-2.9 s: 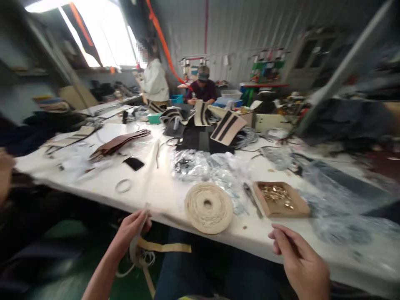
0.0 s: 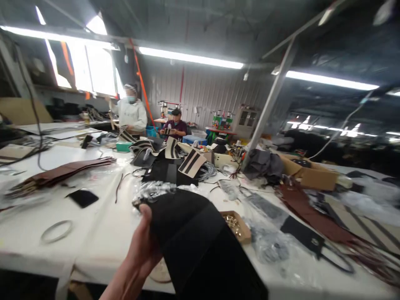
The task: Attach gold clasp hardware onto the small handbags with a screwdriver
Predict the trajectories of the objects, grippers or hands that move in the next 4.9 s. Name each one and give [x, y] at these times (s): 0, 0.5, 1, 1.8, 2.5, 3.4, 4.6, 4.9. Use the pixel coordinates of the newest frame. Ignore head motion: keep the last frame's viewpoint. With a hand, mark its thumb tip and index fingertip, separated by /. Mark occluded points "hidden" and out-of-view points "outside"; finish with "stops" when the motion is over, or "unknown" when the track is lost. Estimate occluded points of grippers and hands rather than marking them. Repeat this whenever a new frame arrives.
black handbag panel with handle: [197, 246] [171, 272] [152, 267] [168, 272] [168, 267] [175, 250] [168, 271] [167, 272]
left hand: [160, 211]/[185, 212] [146, 244]/[152, 235] [135, 243]/[137, 237] [156, 250]/[145, 275] [163, 236]/[153, 224] [159, 238]/[155, 225] [162, 226]/[157, 217] [163, 232]/[158, 222]

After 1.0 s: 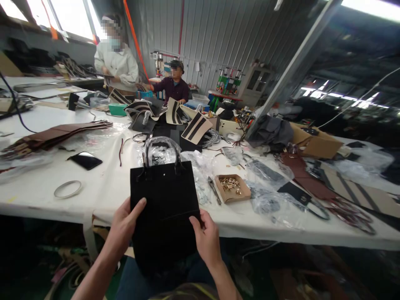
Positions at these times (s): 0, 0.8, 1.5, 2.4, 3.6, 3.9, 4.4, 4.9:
black handbag panel with handle: [166, 215] [178, 218] [178, 215] [183, 202] [179, 217] [178, 218] stops
left hand: [147, 197]/[148, 192] [166, 202]/[158, 220] [172, 192]/[161, 183] [168, 194]/[162, 183] [170, 184]/[164, 176] [172, 188]/[166, 181] [166, 190]/[162, 180] [167, 190]/[166, 189]
right hand: [193, 215]/[193, 212] [188, 212]/[192, 196] [180, 210]/[186, 191] [233, 179]/[231, 175] [187, 190]/[187, 186] [185, 192]/[188, 191] [183, 194]/[182, 190] [181, 194]/[181, 192]

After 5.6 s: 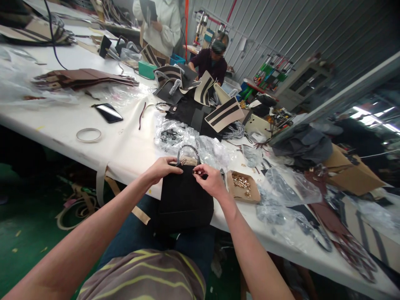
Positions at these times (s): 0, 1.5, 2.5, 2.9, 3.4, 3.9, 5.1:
black handbag panel with handle: [186, 200] [186, 202] [186, 202] [187, 201] [186, 200] [187, 203] [188, 216]
gold clasp: [196, 172] [191, 173] [190, 173] [190, 174] [188, 175] [187, 176] [189, 182]
left hand: [184, 172]/[184, 165] [183, 172]/[181, 169] [184, 172]/[181, 170] [184, 172]/[180, 171] [184, 172]/[180, 170] [184, 173]/[179, 171] [188, 183]/[187, 178]
right hand: [196, 175]/[194, 170] [192, 175]/[189, 179] [191, 177]/[188, 182] [191, 177]/[187, 182] [189, 176]/[188, 181] [188, 178]/[190, 183] [192, 184]/[197, 176]

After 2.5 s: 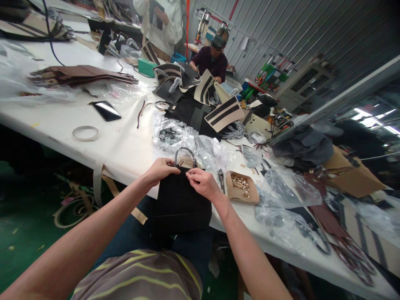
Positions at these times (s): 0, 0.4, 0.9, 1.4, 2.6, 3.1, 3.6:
black handbag panel with handle: [182, 203] [184, 202] [183, 201] [183, 204] [184, 217] [180, 220] [184, 209]
gold clasp: [188, 173] [187, 174] [185, 175] [184, 176] [186, 182] stops
left hand: [181, 172]/[178, 170] [181, 172]/[177, 171] [181, 172]/[177, 170] [181, 173]/[177, 171] [185, 184]/[184, 178] [186, 188]/[189, 173] [184, 183]/[188, 169]
right hand: [188, 177]/[185, 182] [188, 177]/[185, 182] [186, 176]/[186, 181] [185, 178]/[187, 183] [189, 184]/[195, 176] [187, 186]/[192, 180] [186, 180]/[189, 173]

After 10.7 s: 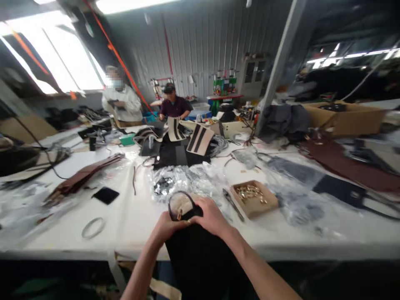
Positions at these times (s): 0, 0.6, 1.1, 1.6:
black handbag panel with handle: [203, 258] [193, 215] [198, 242] [201, 259]
left hand: [194, 222]/[187, 223] [194, 224]/[191, 214] [196, 223]/[191, 220] [196, 221]/[186, 222]

